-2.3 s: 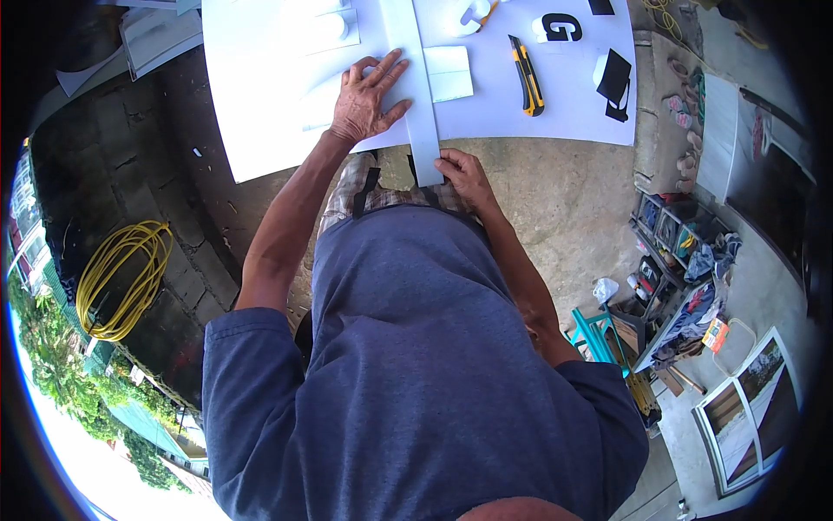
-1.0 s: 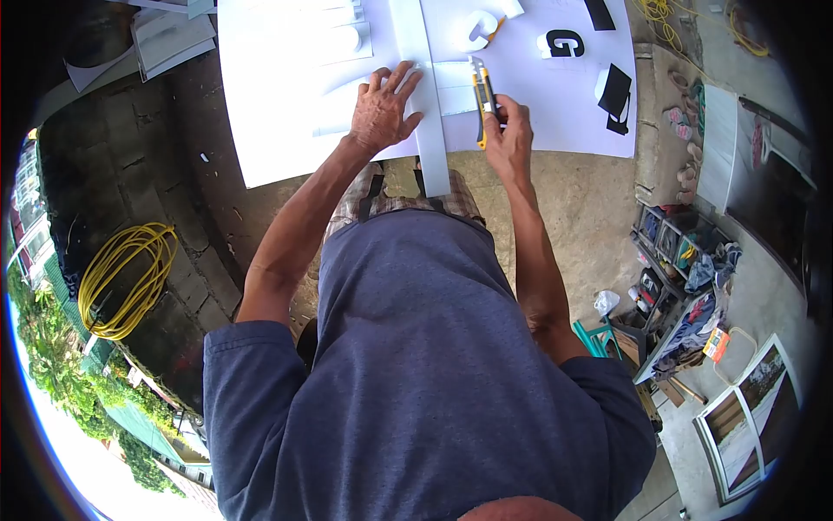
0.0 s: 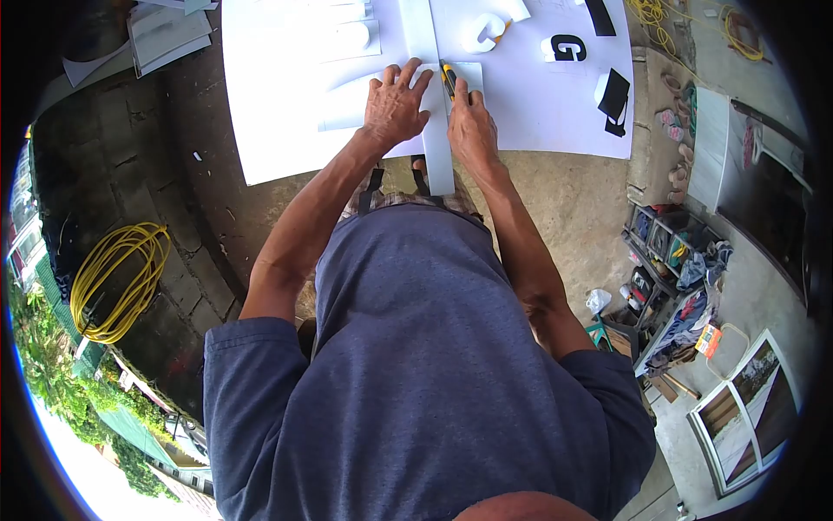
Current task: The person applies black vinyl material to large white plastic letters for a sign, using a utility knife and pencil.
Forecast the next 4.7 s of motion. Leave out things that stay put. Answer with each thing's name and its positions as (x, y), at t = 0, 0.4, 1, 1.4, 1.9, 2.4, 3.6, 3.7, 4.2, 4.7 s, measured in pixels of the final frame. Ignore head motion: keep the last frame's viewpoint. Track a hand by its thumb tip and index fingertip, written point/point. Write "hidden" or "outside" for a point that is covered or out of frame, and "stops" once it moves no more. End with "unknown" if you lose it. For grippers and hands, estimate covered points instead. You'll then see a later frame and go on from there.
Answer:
long white straightedge strip: (428, 85) (429, 80) (429, 80) (427, 81) (425, 81) (426, 82) (425, 82) (426, 81) (419, 69) (419, 69)
yellow and black utility knife: (452, 86) (452, 98) (460, 147) (502, 122) (498, 98) (504, 85) (514, 86) (536, 91) (525, 94) (534, 71)
small square white sheet piece: (469, 78) (469, 78) (469, 78) (469, 78) (469, 78) (473, 84) (477, 84) (500, 92) (499, 108) (443, 72)
left hand: (425, 114)/(430, 73) (425, 113)/(429, 73) (424, 114)/(429, 74) (423, 114)/(430, 73) (424, 116)/(430, 74) (423, 116)/(430, 74) (418, 113)/(430, 74) (419, 114)/(430, 74) (474, 112)/(460, 72) (418, 72)/(409, 65)
right hand: (457, 111)/(464, 81) (458, 125)/(464, 95) (469, 171)/(474, 142) (494, 128)/(494, 122) (478, 103)/(495, 111) (482, 98)/(492, 104) (493, 95)/(505, 100) (509, 99)/(520, 103) (507, 108)/(516, 106) (513, 78)/(533, 64)

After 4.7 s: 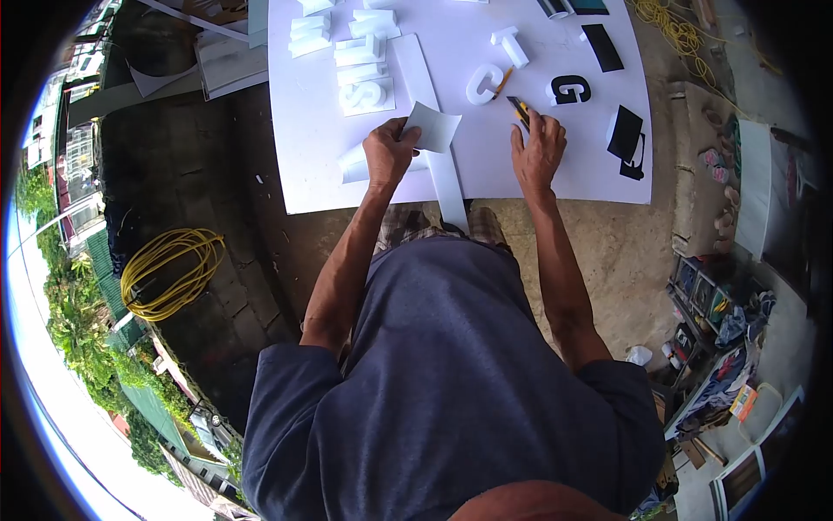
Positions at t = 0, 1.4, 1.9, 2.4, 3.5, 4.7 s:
small square white sheet piece: (432, 128) (386, 69) (389, 55) (398, 55) outside hidden
white plastic letter C: (484, 83) (402, 60) (411, 59) (412, 53) outside hidden
white plastic letter T: (510, 47) (510, 47) (510, 47) (510, 47) (510, 47) (418, 146)
left hand: (418, 128)/(414, 121) (353, 43)/(388, 51) (362, 47)/(385, 57) (373, 56)/(387, 56) outside (374, 155)/(376, 138)
right hand: (512, 127)/(529, 111) (432, 71)/(400, 54) (418, 53)/(444, 15) (409, 49)/(431, 30) (449, 32)/(456, 25) (424, 143)/(423, 145)

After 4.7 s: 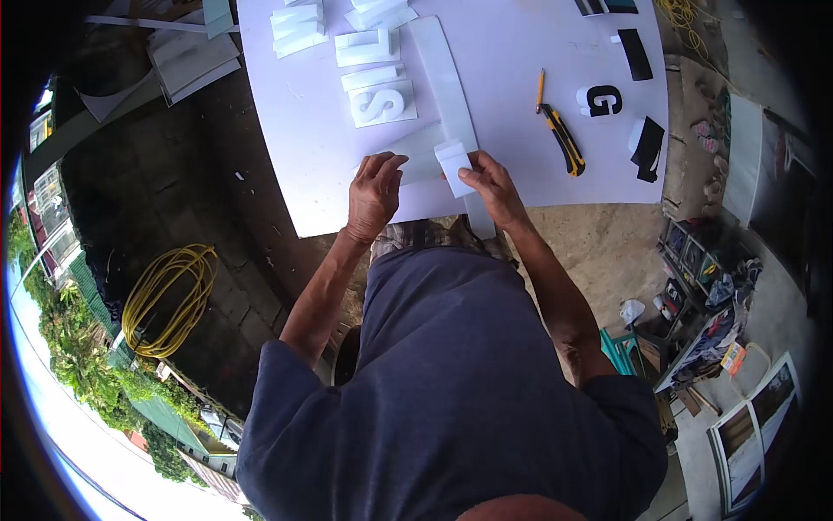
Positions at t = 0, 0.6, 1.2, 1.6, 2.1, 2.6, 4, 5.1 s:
white plastic letter T: (454, 167) (518, 148) (471, 146) stops
short orange pencil: (540, 89) (540, 89) (540, 89) (540, 89) (540, 89) hidden (542, 75) (457, 146)
white sheet with pencil lines: (416, 154) (438, 149) (435, 152) (436, 155) (443, 153) stops
left hand: (401, 176)/(404, 158) (427, 176)/(437, 148) (437, 177)/(442, 149) (460, 152)/(453, 129) (465, 142)/(459, 127) (463, 147)/(459, 127) (452, 160)/(451, 139) (450, 161)/(454, 138)
right hand: (464, 168)/(458, 164) (518, 150)/(524, 142) (469, 155)/(485, 144) (472, 167)/(491, 155) (476, 168)/(492, 162) (475, 173)/(495, 162) (535, 84)/(544, 82) (451, 169)/(461, 145)

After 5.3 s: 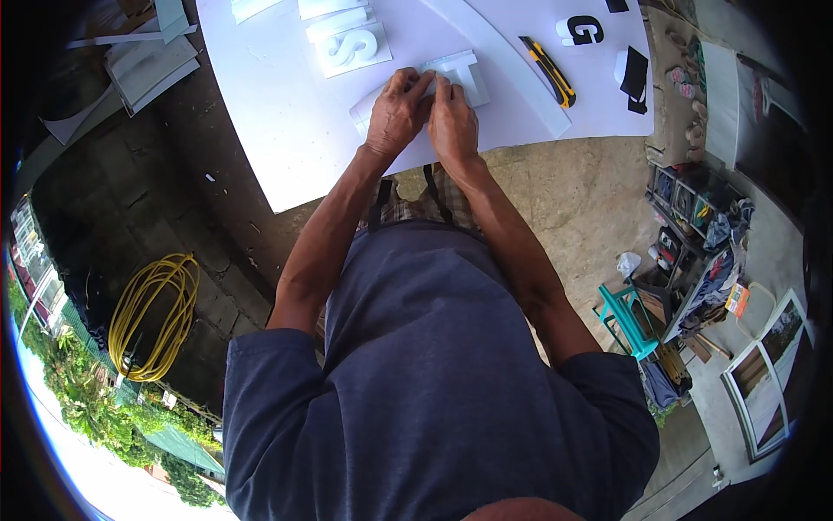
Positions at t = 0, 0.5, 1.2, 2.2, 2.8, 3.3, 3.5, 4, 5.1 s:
long white straightedge strip: (497, 51) (497, 51) (497, 51) (497, 51) (497, 51) (493, 38) (502, 47) (452, 83) (463, 97)
white plastic letter T: (461, 76) (461, 76) (461, 76) outside outside outside outside hidden hidden
short orange pencil: (437, 82) (436, 81) hidden hidden outside outside outside hidden hidden
left hand: (433, 101)/(435, 75) (434, 101)/(434, 75) (432, 101)/(431, 75) (435, 101)/(433, 75) (435, 104)/(429, 72) (433, 113)/(429, 77) (441, 112)/(439, 75) (439, 100)/(443, 67) (459, 108)/(458, 70)
right hand: (435, 108)/(443, 79) (437, 101)/(440, 76) (442, 106)/(446, 87) (501, 0)/outside (532, 120)/(548, 103) (527, 120)/(548, 103) (519, 135)/(542, 116) (451, 174)/(480, 153) (452, 177)/(483, 149)

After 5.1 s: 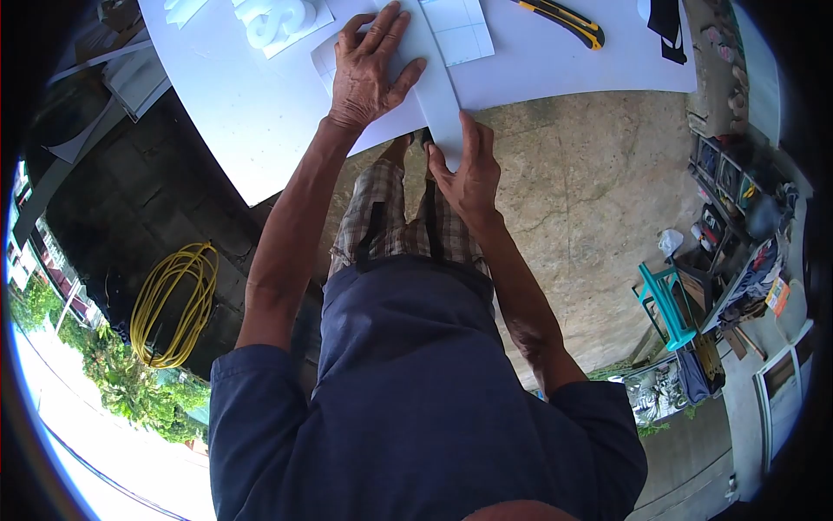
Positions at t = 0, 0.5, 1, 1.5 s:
right hand: (435, 149)/(466, 110) (431, 149)/(462, 111) (483, 76)/(482, 53) (498, 78)/(481, 54)

